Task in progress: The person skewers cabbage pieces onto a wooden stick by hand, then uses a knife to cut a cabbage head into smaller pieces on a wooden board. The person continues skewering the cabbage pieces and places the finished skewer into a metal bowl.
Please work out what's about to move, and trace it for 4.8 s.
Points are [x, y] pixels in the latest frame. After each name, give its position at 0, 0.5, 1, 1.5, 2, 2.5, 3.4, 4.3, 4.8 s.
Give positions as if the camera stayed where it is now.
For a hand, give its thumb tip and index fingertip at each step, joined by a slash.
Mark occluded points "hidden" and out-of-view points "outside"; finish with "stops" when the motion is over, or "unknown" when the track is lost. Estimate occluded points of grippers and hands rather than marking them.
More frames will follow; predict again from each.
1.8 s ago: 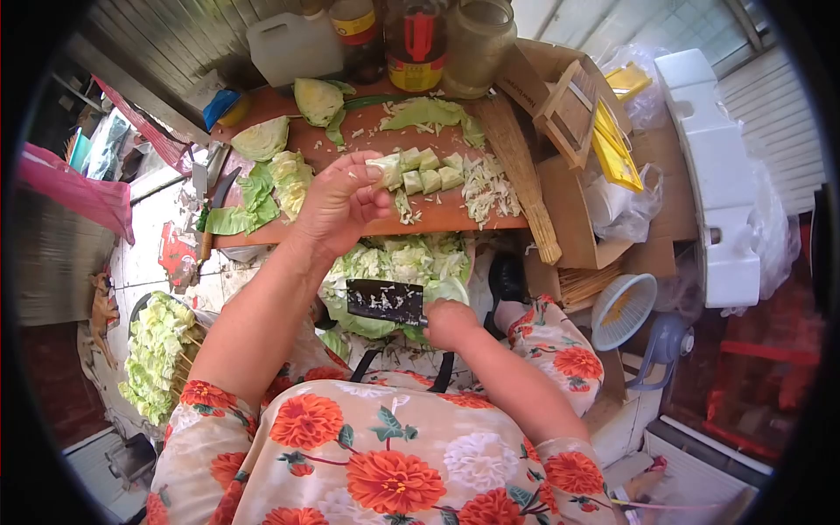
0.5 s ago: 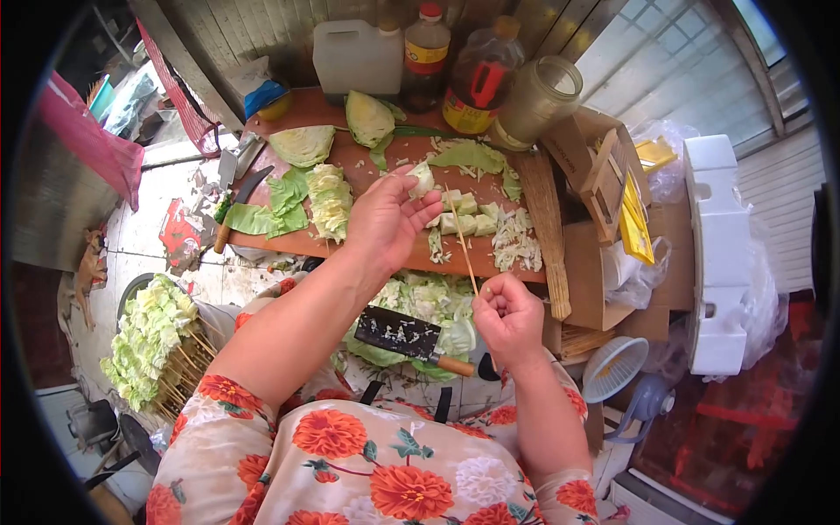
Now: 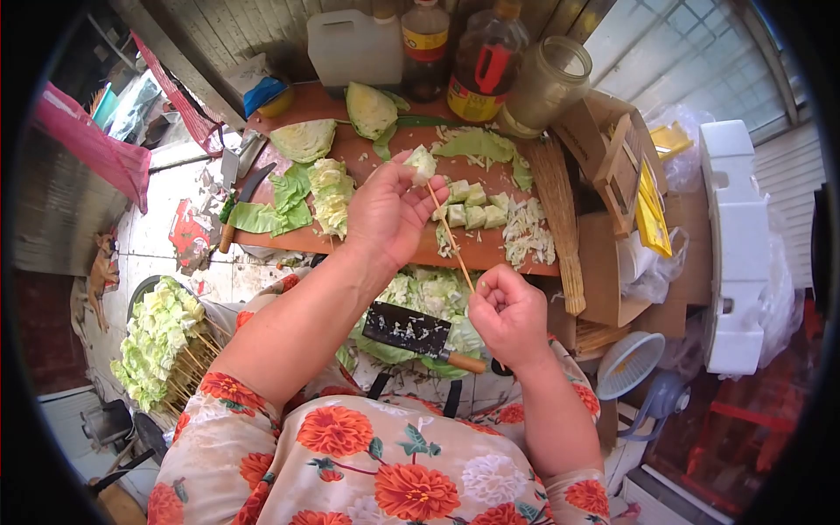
wooden skewer: [450, 236] [459, 245] [474, 256] [490, 204] [504, 192] [465, 211] [460, 211] [499, 200] [488, 198]
cabbage piece: [420, 164] [445, 179] [471, 223] [498, 226] [512, 227] [475, 241] [472, 242] [508, 232] [500, 238]
cabbage piece: hidden hidden hidden hidden [422, 206] [412, 191] [448, 161] [504, 212] [496, 218]
left hand: [409, 168]/[410, 154] [436, 184]/[435, 165] [463, 226]/[466, 210] [483, 213]/[487, 203] [420, 209]/[414, 201] [409, 193]/[401, 193] [437, 170]/[437, 150] [440, 216]/[437, 198] [436, 226]/[425, 207]
right hand: [473, 299]/[484, 299] [466, 293]/[474, 295] [475, 261]/[475, 271] [500, 251]/[489, 259] [515, 253]/[501, 260] [484, 268]/[480, 276] [474, 266]/[465, 276] [509, 253]/[497, 262] [502, 259]/[493, 267]

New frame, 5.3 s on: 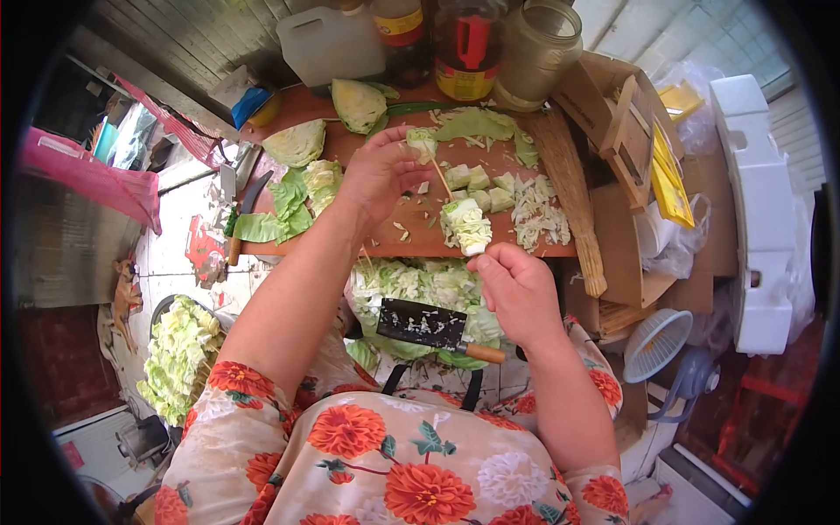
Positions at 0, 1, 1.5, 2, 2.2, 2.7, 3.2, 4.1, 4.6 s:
wooden skewer: [450, 199] [459, 195] [476, 204] [499, 202] [507, 196] [515, 197] [486, 206] [471, 206] [490, 212]
cabbage piece: [474, 238] [480, 241] [491, 246] [507, 234] [520, 230] [529, 232] [504, 244] [488, 246] [500, 247]
cabbage piece: [463, 217] [471, 220] [485, 224] [503, 215] [514, 209] [522, 212] [496, 223] [479, 226] [494, 225]
cabbage piece: [421, 143] [438, 136] [465, 165] [494, 193] [506, 186] [512, 189] [484, 202] [469, 203] [486, 204]
cabbage piece: hidden hidden hidden hidden [464, 203] [471, 202] [438, 198] [450, 145] [477, 179]
left hand: [417, 151]/[415, 132] [431, 148]/[426, 124] [450, 173]/[458, 146] [475, 209]/[491, 181] [461, 173]/[472, 145] [463, 209]/[449, 205] [447, 189]/[441, 187] [447, 161]/[440, 134] [460, 185]/[468, 168]
right hand: [478, 262]/[474, 272] [482, 269]/[477, 277] [495, 271]/[486, 281] [510, 255]/[498, 267] [523, 251]/[510, 262] [531, 253]/[518, 264] [511, 265]/[500, 275] [491, 270]/[482, 279] [504, 268]/[491, 279]

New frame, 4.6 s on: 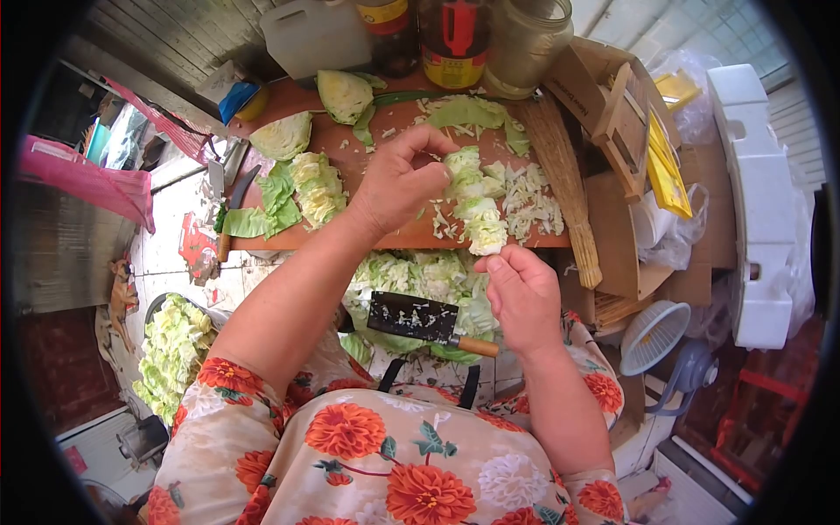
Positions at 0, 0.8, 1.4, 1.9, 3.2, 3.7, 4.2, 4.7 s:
wooden skewer: [476, 201] [515, 176] [540, 176] [479, 196] [462, 197] [452, 195] [448, 197] [442, 201]
cabbage piece: [487, 238] [524, 217] [548, 216] [496, 237] [478, 243] [462, 236] [456, 229] [448, 231]
cabbage piece: [480, 215] [520, 195] [543, 194] [486, 215] [468, 217] [456, 212] [452, 209] [446, 213]
cabbage piece: [472, 193] [515, 171] [538, 169] [475, 189] [457, 189] [453, 188] [445, 190] [440, 194]
cabbage piece: [462, 167] [511, 143] [536, 142] [469, 165] [453, 162] [452, 164] [444, 170] [439, 176]
cabbage piece: hidden [444, 166] [447, 165] [440, 144] [444, 132] [436, 133] [432, 147] [427, 154]
left hand: [445, 173]/[453, 156] [433, 153]/[427, 155] [454, 172]/[440, 172] [444, 144]/[443, 139] [433, 130]/[434, 120] [443, 132]/[433, 122] [438, 142]/[428, 138] [436, 152]/[426, 150]
right hand: [491, 260]/[478, 271] [528, 240]/[513, 248] [553, 242]/[538, 248] [503, 259]/[491, 269] [482, 265]/[469, 278] [463, 259]/[454, 272] [457, 250]/[450, 264] [450, 249]/[444, 262]

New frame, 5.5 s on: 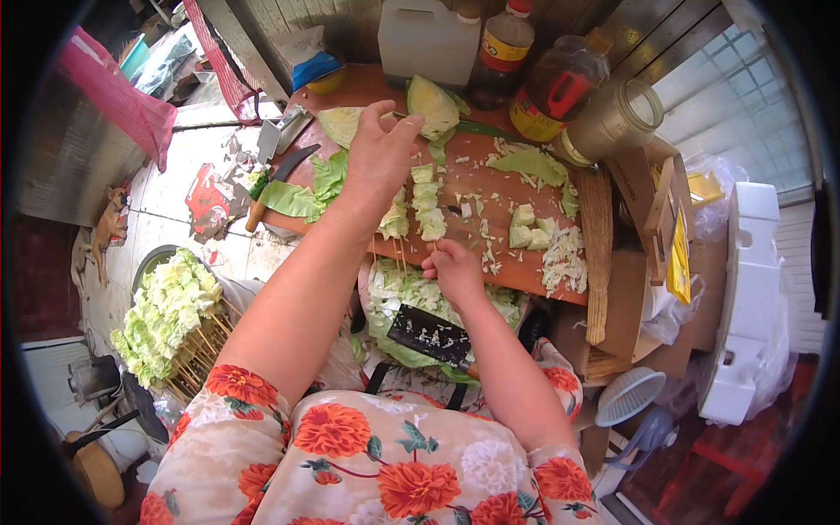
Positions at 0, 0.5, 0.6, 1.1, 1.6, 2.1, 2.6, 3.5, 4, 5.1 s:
wooden skewer: [428, 210] [418, 196] stops
wooden skewer: hidden hidden hidden hidden hidden hidden hidden [695, 351] [581, 258] [528, 241]
wooden skewer: hidden hidden hidden hidden hidden hidden hidden [704, 363] [588, 269] [589, 250]
cabbage piece: [520, 236] [520, 236] [520, 236] [525, 242] [537, 233] [588, 262] [569, 262] [580, 260] [554, 199] [516, 160]
left hand: [417, 116]/[392, 109] [476, 181]/[464, 161] [500, 212]/[490, 203] [530, 244]/[509, 247] [546, 236]/[532, 227] [588, 260]/[582, 248] [568, 262]/[561, 248] [577, 256]/[575, 243] [544, 193]/[542, 183] [512, 165]/[507, 148]
right hand: [433, 252]/[427, 247] [450, 286]/[454, 272] [461, 310]/[462, 291] [497, 345]/[501, 331] [519, 341]/[524, 328] [596, 380]/[593, 386] [599, 349]/[597, 351] [657, 370]/[652, 376] [567, 294]/[567, 297] [538, 320]/[530, 308]

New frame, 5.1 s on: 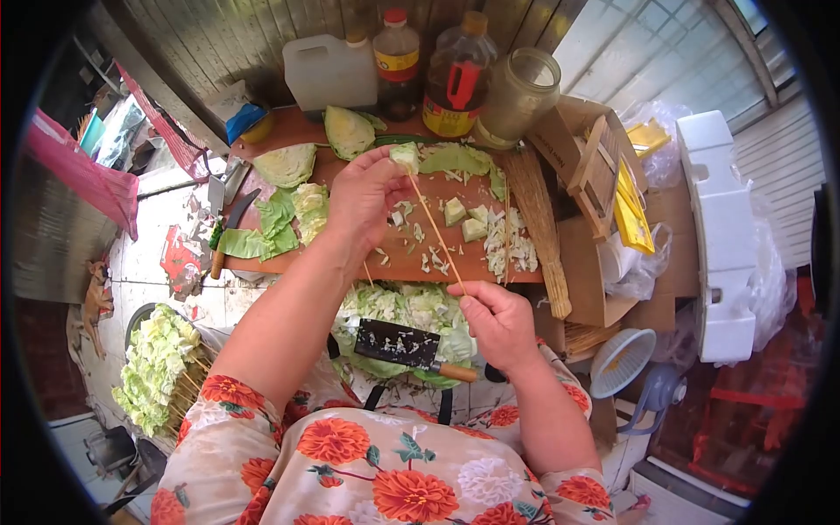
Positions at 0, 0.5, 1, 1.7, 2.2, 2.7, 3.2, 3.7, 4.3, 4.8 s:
wooden skewer: [436, 230] [447, 232] [492, 205] [496, 201] [480, 207] [447, 229] [479, 215] [492, 242] [503, 242] [490, 237]
cabbage piece: [404, 159] [422, 167] [495, 232] [507, 237] [492, 241] [461, 265] [481, 244] [492, 244] [503, 241] [490, 225]
cabbage piece: [454, 211] [454, 211] [455, 211] [457, 210] [452, 178] [422, 167] [479, 221] [489, 221] [503, 216] [486, 205]
left hand: [402, 164]/[399, 151] [418, 179]/[414, 156] [481, 211]/[483, 201] [456, 216]/[447, 207] [454, 182]/[449, 172] [423, 176]/[419, 160] [465, 229]/[471, 207] [474, 232]/[488, 209] [502, 236]/[507, 205] [509, 214]/[496, 193]
right hand: [464, 302]/[456, 293] [467, 299]/[453, 291] [498, 266]/[482, 261] [506, 268]/[493, 258] [497, 273]/[481, 266] [472, 295]/[458, 286] [483, 274]/[467, 267] [494, 277]/[478, 267] [508, 282]/[486, 263] [507, 272]/[476, 257]

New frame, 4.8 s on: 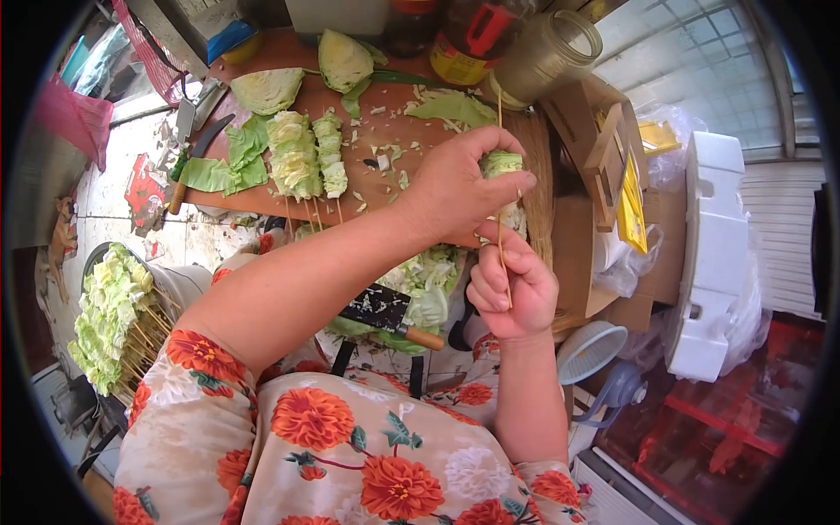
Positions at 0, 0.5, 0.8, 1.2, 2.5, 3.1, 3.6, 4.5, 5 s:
wooden skewer: [500, 203] [484, 174] [442, 205] hidden [408, 181] [419, 186] [438, 196] [539, 190] [522, 195]
cabbage piece: [503, 190] hidden hidden hidden hidden hidden hidden [535, 224] [522, 233]
cabbage piece: [501, 165] [487, 173] [439, 119] [413, 85] [378, 95] [398, 102] [430, 126] [538, 202] [523, 212]
cabbage piece: [467, 188] [467, 188] [467, 188] [467, 188] [467, 188] [467, 188] [467, 188] [473, 189] [481, 174]
left hand: [527, 182]/[515, 155] [500, 190]/[493, 166] [463, 137]/[454, 118] [445, 83]/[426, 78] [366, 63]/[382, 79] [402, 61]/[398, 69] [446, 104]/[442, 106] [472, 186]/[457, 183] [474, 179]/[465, 168]
right hand: [513, 249]/[480, 225] [467, 238]/[452, 237] [450, 260]/[439, 254] [445, 292]/[450, 282] [440, 261]/[444, 264] [444, 258]/[443, 262] [449, 251]/[448, 251] [541, 249]/[536, 245] [531, 258]/[524, 253]

